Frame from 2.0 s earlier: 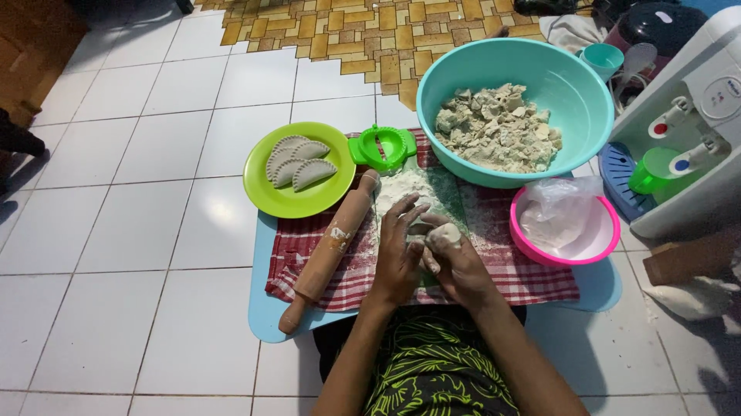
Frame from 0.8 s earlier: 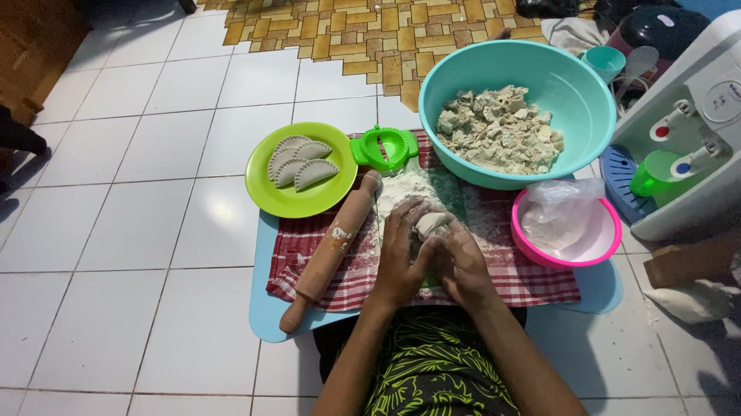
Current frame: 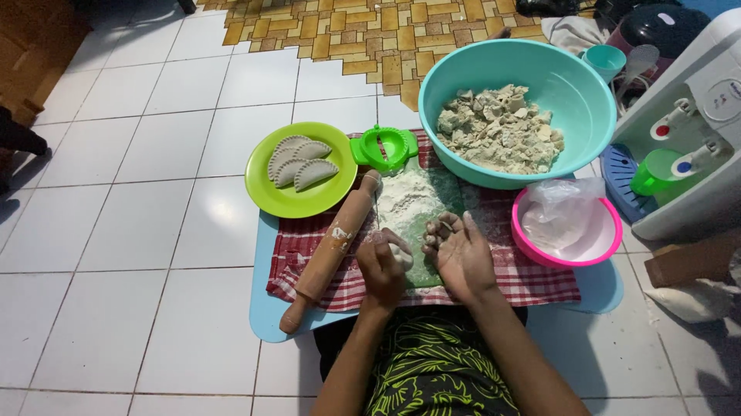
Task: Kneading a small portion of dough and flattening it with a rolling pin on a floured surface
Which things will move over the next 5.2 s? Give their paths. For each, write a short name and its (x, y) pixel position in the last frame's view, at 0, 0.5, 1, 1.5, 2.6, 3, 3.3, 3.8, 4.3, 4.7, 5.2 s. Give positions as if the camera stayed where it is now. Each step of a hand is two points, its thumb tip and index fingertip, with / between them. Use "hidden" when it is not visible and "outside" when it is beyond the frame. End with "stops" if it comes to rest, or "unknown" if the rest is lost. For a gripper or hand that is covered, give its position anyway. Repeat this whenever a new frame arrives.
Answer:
small ball of dough: (399, 257) (414, 242) (455, 259) (449, 245) (373, 244) (377, 218) (433, 227) (458, 251) (425, 221) (383, 226) (365, 238)
left hand: (381, 234)/(409, 258) (429, 235)/(428, 216) (405, 232)/(415, 213) (409, 232)/(419, 216) (358, 223)/(380, 255) (361, 224)/(383, 211) (435, 236)/(410, 199) (423, 243)/(428, 219) (438, 254)/(425, 204) (391, 222)/(375, 195) (348, 222)/(358, 223)
right hand: (469, 213)/(443, 215) (474, 212)/(430, 207) (469, 224)/(464, 259) (482, 211)/(455, 233) (493, 213)/(428, 204) (494, 213)/(425, 203) (472, 216)/(428, 211) (474, 217)/(463, 255) (491, 219)/(426, 201) (466, 240)/(402, 227) (462, 236)/(407, 237)

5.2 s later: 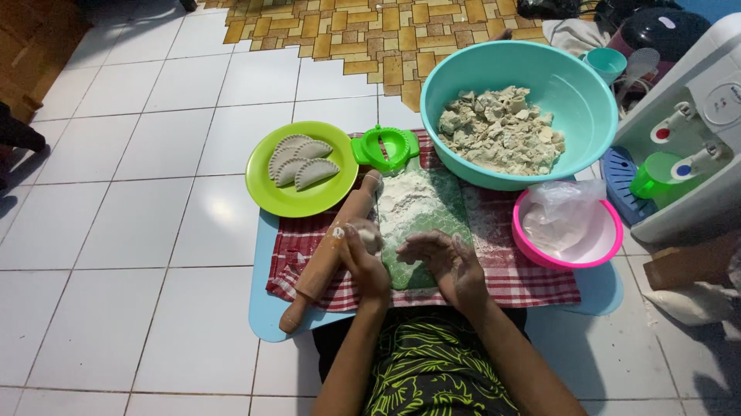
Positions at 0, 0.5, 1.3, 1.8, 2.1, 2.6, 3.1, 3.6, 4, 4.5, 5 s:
small ball of dough: (366, 237) (442, 213) (444, 215) (377, 240) (374, 241) (407, 222) (398, 182) (399, 147) (415, 110) (417, 117) (400, 106)
left hand: (350, 221)/(359, 222) (424, 254)/(425, 203) (428, 237)/(430, 207) (361, 221)/(381, 234) (358, 226)/(383, 228) (409, 224)/(412, 200) (398, 165)/(405, 136) (390, 105)/(400, 95) (409, 80)/(419, 77) (412, 84)/(415, 74) (414, 101)/(409, 87)
right hand: (463, 235)/(409, 237) (470, 234)/(451, 192) (488, 224)/(451, 193) (458, 249)/(402, 236) (443, 242)/(407, 242) (437, 223)/(423, 210) (409, 164)/(395, 184) (410, 142)/(400, 155) (427, 128)/(417, 123) (427, 144)/(422, 160) (429, 98)/(406, 100)

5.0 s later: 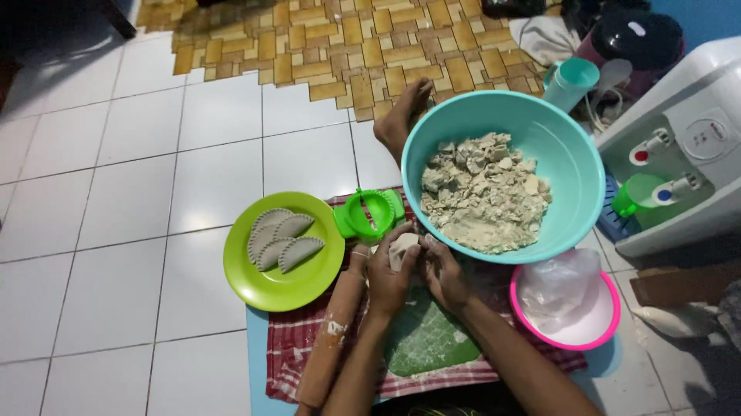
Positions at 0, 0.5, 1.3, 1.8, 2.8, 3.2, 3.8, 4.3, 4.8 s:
small ball of dough: (403, 248) (400, 244) (400, 275) (403, 282) (402, 284) (398, 282) (402, 285) (396, 283) (397, 279)
left hand: (419, 250)/(410, 227) (405, 240)/(413, 240) (391, 264)/(417, 267) (411, 285)/(403, 250) (402, 282)/(403, 259) (399, 279)/(399, 256) (391, 276)/(399, 256) (398, 276)/(395, 257) (401, 279)/(398, 258)
right hand: (433, 235)/(408, 236) (427, 230)/(404, 234) (423, 257)/(403, 263) (431, 259)/(397, 265) (423, 264)/(398, 272) (418, 263)/(401, 270) (418, 262)/(411, 281) (415, 260)/(400, 274) (415, 257)/(396, 267)

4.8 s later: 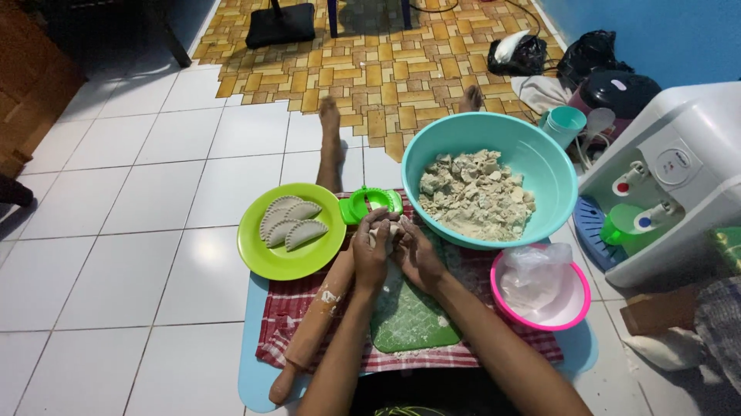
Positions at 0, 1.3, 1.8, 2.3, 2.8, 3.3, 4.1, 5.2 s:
small ball of dough: (387, 231) (379, 237) (392, 247) (395, 242) (396, 247) (398, 250) (395, 249) (396, 244)
left hand: (389, 222)/(389, 208) (363, 227)/(373, 210) (407, 240)/(406, 223) (394, 235)/(400, 219) (403, 238)/(404, 226) (401, 238)/(406, 227) (395, 240)/(399, 225) (397, 228)/(402, 217)
right hand: (405, 219)/(388, 226) (375, 236)/(373, 211) (408, 228)/(392, 227) (397, 238)/(389, 227) (398, 234)/(390, 245) (399, 237)/(389, 243) (392, 240)/(386, 252) (403, 231)/(397, 247)

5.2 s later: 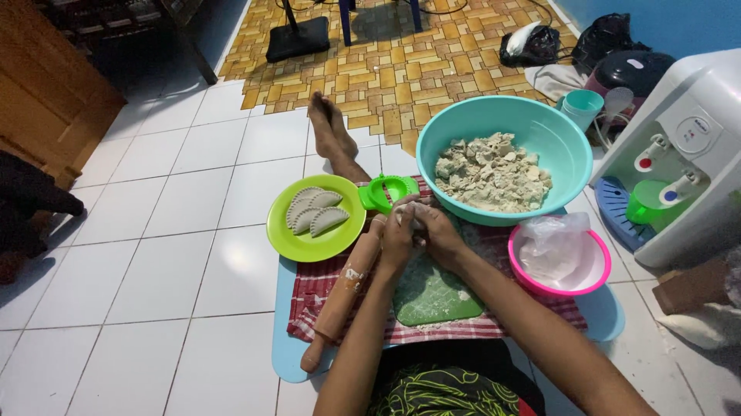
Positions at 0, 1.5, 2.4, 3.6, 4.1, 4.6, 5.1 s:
left hand: (409, 202)/(413, 194) (407, 213)/(415, 194) (411, 205)/(419, 202) (420, 213)/(425, 196) (382, 188)/(407, 202) (415, 210)/(415, 191) (410, 209)/(413, 200)
right hand: (413, 201)/(408, 216) (408, 209)/(400, 217) (420, 200)/(403, 217) (424, 196)/(416, 216) (408, 215)/(402, 204) (415, 205)/(408, 218) (428, 192)/(406, 209)

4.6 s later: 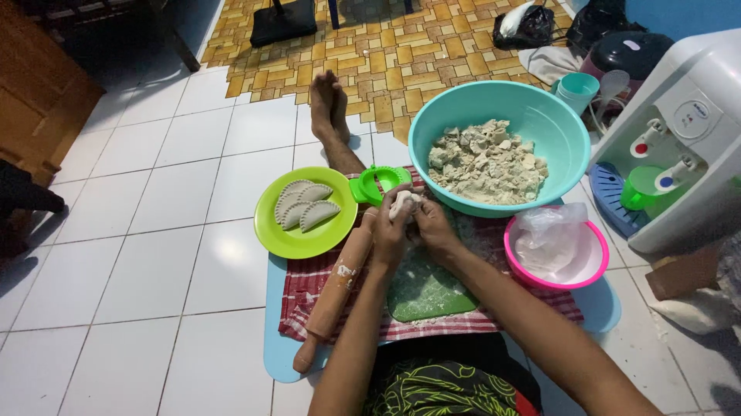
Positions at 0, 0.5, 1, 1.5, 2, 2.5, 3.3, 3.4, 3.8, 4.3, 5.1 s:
small ball of dough: (404, 205) (399, 205) (392, 209) (403, 206) (398, 210) (402, 210) (382, 212) (382, 212) (383, 207) (377, 208) (404, 209)
left hand: (408, 200)/(407, 181) (403, 200)/(405, 191) (390, 194)/(409, 195) (408, 202)/(409, 181) (400, 203)/(393, 175) (424, 208)/(402, 183) (361, 196)/(376, 185) (361, 197)/(376, 185) (387, 196)/(383, 180) (370, 191)/(381, 185) (409, 204)/(417, 181)
right hand: (408, 196)/(401, 209) (421, 182)/(399, 200) (396, 211)/(387, 206) (416, 195)/(397, 199) (403, 196)/(392, 196) (415, 179)/(402, 196) (392, 222)/(382, 201) (394, 224)/(385, 202) (394, 214)/(390, 196) (394, 216)/(384, 197) (403, 203)/(406, 199)

